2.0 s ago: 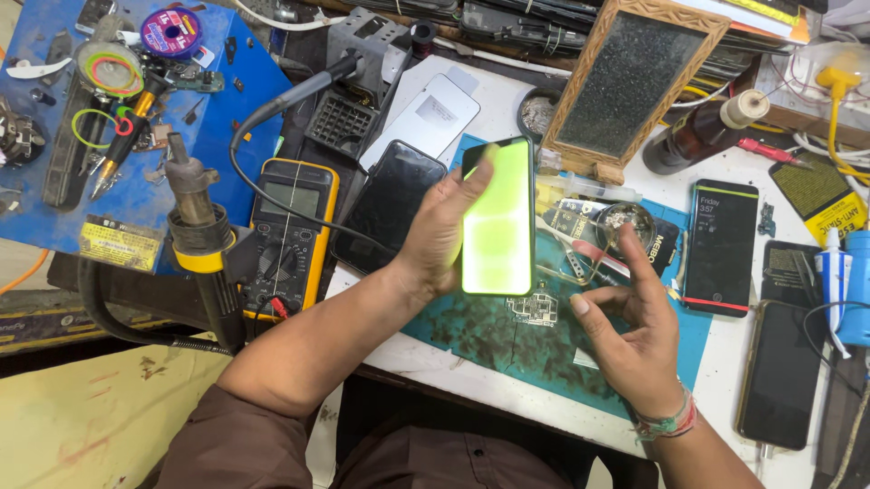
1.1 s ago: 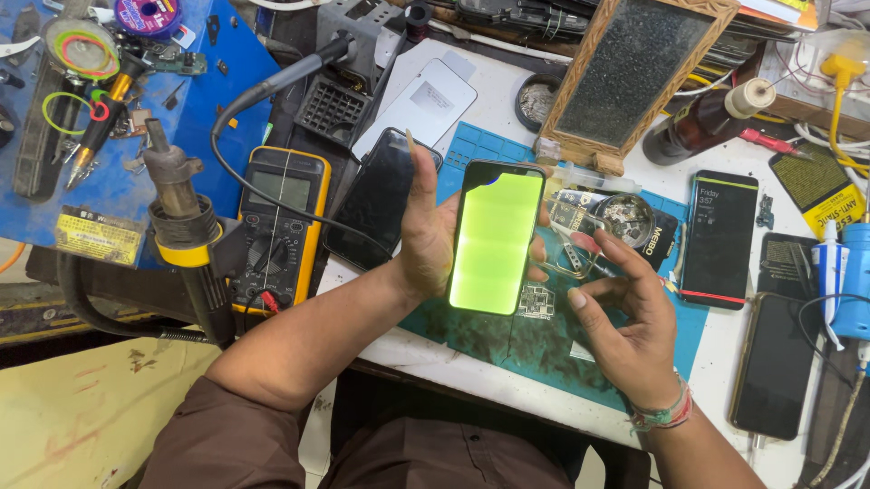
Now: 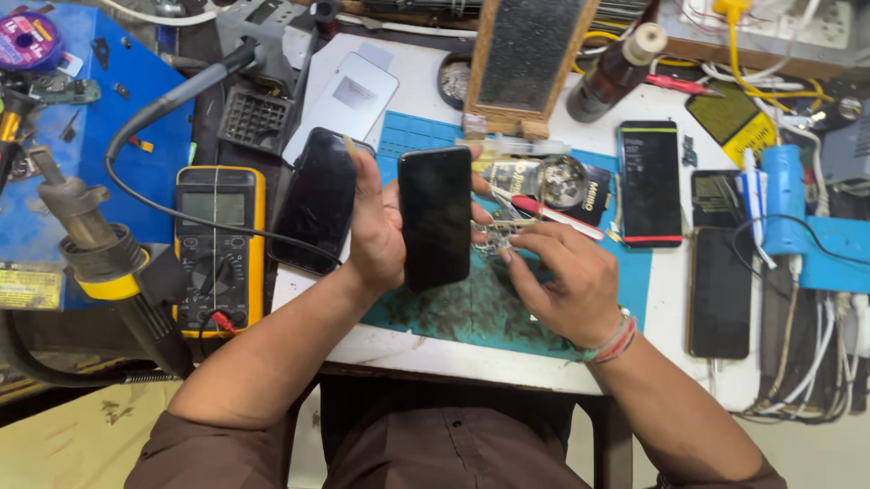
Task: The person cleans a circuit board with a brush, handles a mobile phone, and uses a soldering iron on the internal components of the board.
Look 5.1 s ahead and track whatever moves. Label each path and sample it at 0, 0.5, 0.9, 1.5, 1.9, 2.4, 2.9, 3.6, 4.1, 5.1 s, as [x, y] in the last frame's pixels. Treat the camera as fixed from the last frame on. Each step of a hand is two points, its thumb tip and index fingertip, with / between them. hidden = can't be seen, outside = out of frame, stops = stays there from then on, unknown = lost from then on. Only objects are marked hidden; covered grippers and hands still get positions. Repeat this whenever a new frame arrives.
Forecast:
black phone with faulty green screen: [436, 217] [441, 288] [439, 321] [469, 317] [468, 300] stops
smartphone in brownish case with white charging cable: [719, 292] [719, 292] [715, 306] [732, 291] [651, 278] [663, 273] [653, 280] [635, 277] [630, 281] [621, 284]
left hand: [346, 154]/[470, 150] [369, 257]/[421, 214] [426, 317]/[398, 251] [459, 344]/[414, 259] [462, 336]/[419, 257] [463, 326]/[413, 253] [499, 345]/[489, 295] [540, 366]/[536, 315] [605, 368]/[597, 264] [602, 362]/[601, 279]
right hand: [508, 251]/[517, 240] [689, 285]/[757, 286] [672, 330]/[758, 310] [799, 370]/[717, 283] [637, 335]/[660, 252] [647, 350]/[669, 253] [622, 332]/[657, 271] [618, 340]/[642, 272] [616, 343]/[636, 271] [612, 345]/[632, 272]

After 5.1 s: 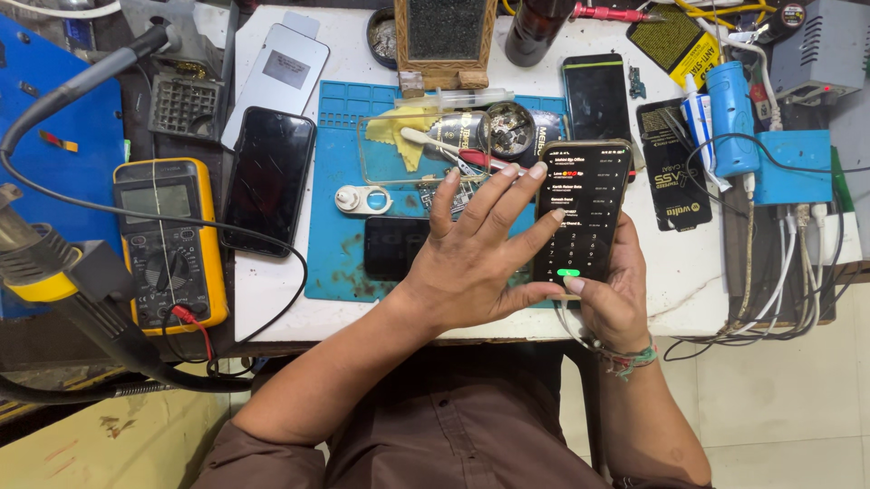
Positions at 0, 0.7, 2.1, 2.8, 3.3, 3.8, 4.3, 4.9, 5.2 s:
black phone with faulty green screen: [408, 249] [408, 249] [408, 249] [408, 249] [408, 249] [408, 249] [417, 235] [400, 213] [403, 230]
smartphone in brownish case with white charging cable: [580, 217] [579, 215] [577, 220] [669, 210] stops
left hand: [563, 295]/[554, 213] [562, 288]/[553, 202] [561, 308]/[559, 240] [431, 296]/[391, 223] [425, 298]/[390, 218] [419, 291]/[391, 216] [425, 269]/[394, 210] [401, 237]/[381, 223] [411, 252]/[399, 226]
right hand: [576, 279]/[590, 204] [573, 278]/[587, 207] [577, 284]/[590, 209] [689, 232]/[680, 205] [713, 212]/[746, 203] [514, 254]/[516, 230] [510, 256]/[506, 230] [503, 254]/[511, 225] [503, 269]/[507, 232]

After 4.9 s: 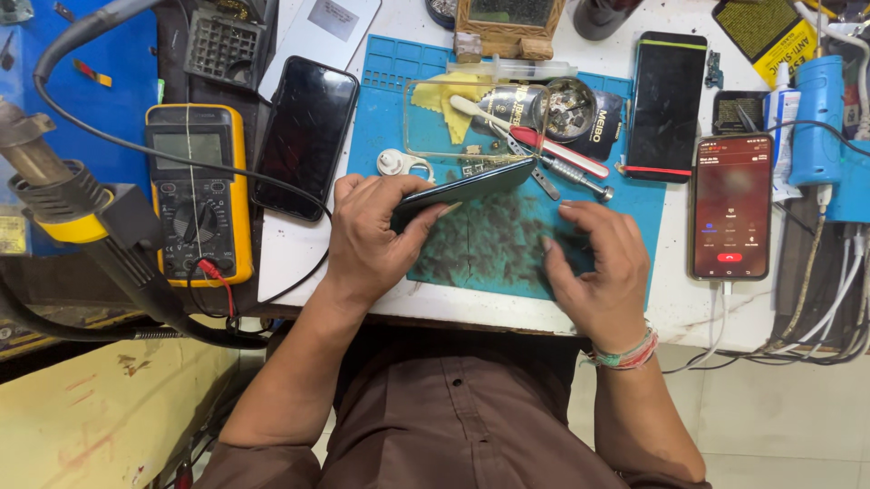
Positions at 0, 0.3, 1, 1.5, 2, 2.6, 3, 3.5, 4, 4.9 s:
black phone with faulty green screen: [465, 186] [471, 205] [502, 253] [496, 251] [496, 249] [495, 228] stops
small green circuit board: [487, 166] [487, 166] [487, 166] [487, 166] [487, 166] [486, 172] [515, 163] [581, 143] [577, 153] [522, 236]
clear phone case: [474, 120] [474, 120] [474, 120] [474, 120] [474, 120] [474, 120] [471, 112] [473, 111] [471, 111] [456, 114]
left hand: [446, 210]/[428, 192] [456, 227]/[448, 199] [474, 279]/[498, 242] [463, 289]/[476, 192] [477, 285]/[471, 185] [472, 283]/[459, 183] [471, 275]/[457, 188] [465, 264]/[435, 172] [475, 272]/[437, 163] [474, 265]/[453, 168]
right hand: [549, 240]/[565, 211] [547, 256]/[560, 218] [593, 262]/[604, 246] [536, 260]/[562, 237] [524, 239]/[537, 209] [471, 190]/[508, 157] [517, 169]/[543, 150] [598, 140]/[612, 142] [602, 146]/[611, 138] [536, 220]/[542, 209]

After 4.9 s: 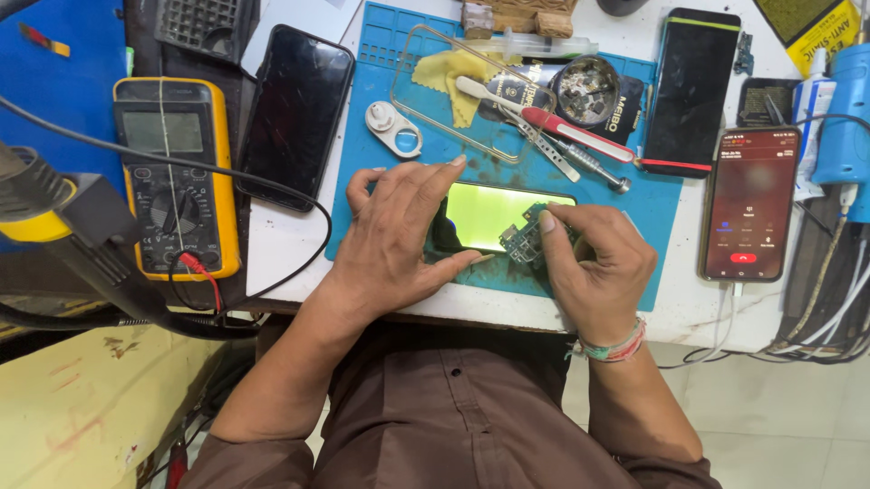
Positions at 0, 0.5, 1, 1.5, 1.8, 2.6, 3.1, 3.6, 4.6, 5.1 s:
left hand: [478, 263]/[458, 160] [478, 260]/[459, 161] [474, 261]/[458, 163] [475, 260]/[461, 167] [476, 261]/[462, 168] [476, 261]/[461, 169] [477, 261]/[464, 169] [472, 264]/[462, 174] [474, 269]/[463, 177] [474, 266]/[479, 208]
right hand: [546, 217]/[554, 206] [609, 222]/[646, 198] [699, 211]/[796, 179] [700, 217]/[803, 185] [698, 218]/[801, 191] [692, 216]/[795, 187] [701, 252]/[779, 235] [582, 268]/[643, 225] [508, 267]/[550, 216] [515, 271]/[574, 221]

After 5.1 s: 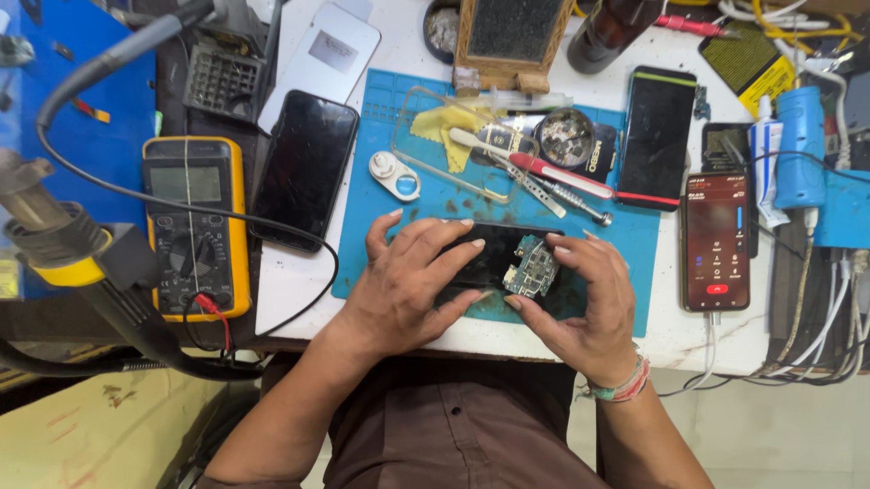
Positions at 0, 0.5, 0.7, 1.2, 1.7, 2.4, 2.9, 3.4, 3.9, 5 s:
small green circuit board: [531, 268] [531, 289] [526, 302] [541, 305] [531, 300] [525, 280] [528, 279] [531, 280] [532, 279] [504, 250]
left hand: [473, 298]/[476, 244] [497, 303]/[505, 283] [504, 311]/[505, 294] [507, 311]/[529, 261] [502, 298]/[525, 272] [489, 283]/[506, 263] [491, 286]/[508, 266] [494, 289]/[509, 274] [493, 290]/[510, 274] [491, 290]/[502, 249]
right hand: [512, 301]/[561, 252] [515, 323]/[544, 282] [535, 317]/[544, 298] [564, 291]/[565, 269] [555, 288]/[556, 263] [546, 286]/[551, 259] [553, 283]/[550, 257] [557, 284]/[554, 257] [555, 283]/[553, 256] [542, 252]/[546, 231]

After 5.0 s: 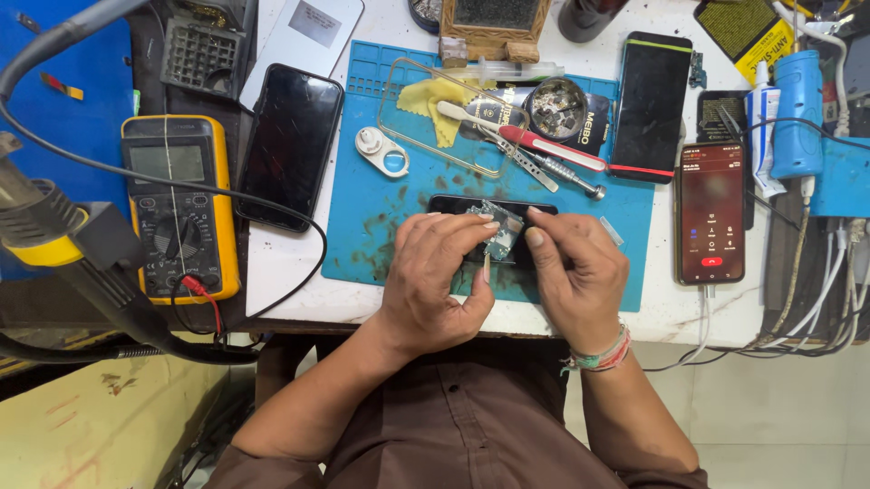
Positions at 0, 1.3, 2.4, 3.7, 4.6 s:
soldering iron with grey handle: [109, 9] outside hidden [531, 290] [531, 289]
left hand: [481, 270]/[492, 226] [97, 16]/[82, 9] [193, 154]/[166, 169] [452, 259]/[451, 232] [453, 260]/[453, 238]
right hand: [534, 231]/[538, 210] [523, 263]/[532, 246] [538, 275]/[553, 254] [533, 299]/[535, 285] [535, 298]/[537, 285]

